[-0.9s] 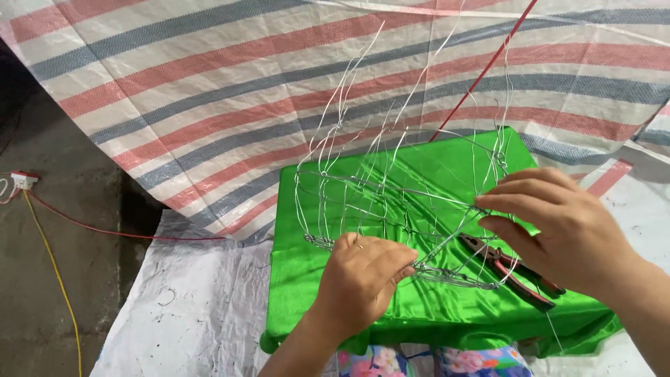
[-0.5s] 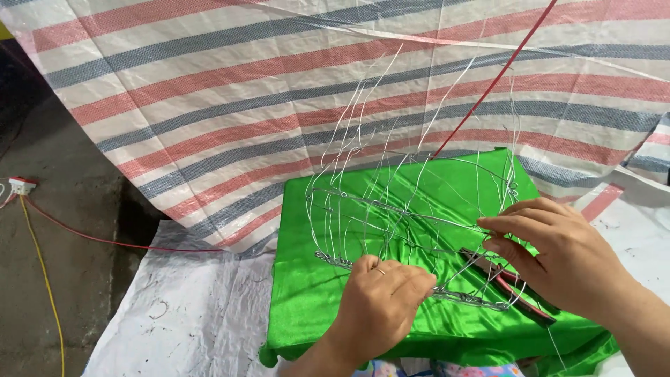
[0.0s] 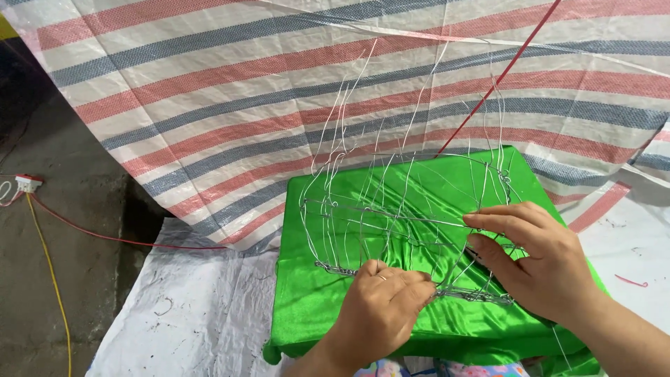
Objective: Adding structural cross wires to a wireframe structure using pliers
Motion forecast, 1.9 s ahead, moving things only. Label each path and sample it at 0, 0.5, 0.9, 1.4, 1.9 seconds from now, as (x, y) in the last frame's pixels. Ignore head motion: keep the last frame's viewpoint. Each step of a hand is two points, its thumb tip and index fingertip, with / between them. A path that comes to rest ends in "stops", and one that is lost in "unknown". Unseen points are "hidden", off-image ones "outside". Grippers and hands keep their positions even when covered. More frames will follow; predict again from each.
left hand: (424, 296)/(431, 286) (424, 298)/(429, 292) (410, 292)/(422, 277) (405, 287)/(419, 275) (425, 296)/(421, 284)
right hand: (475, 244)/(469, 222) (472, 235)/(459, 219) (472, 225)/(474, 207) (467, 224)/(464, 217) (478, 234)/(460, 193)

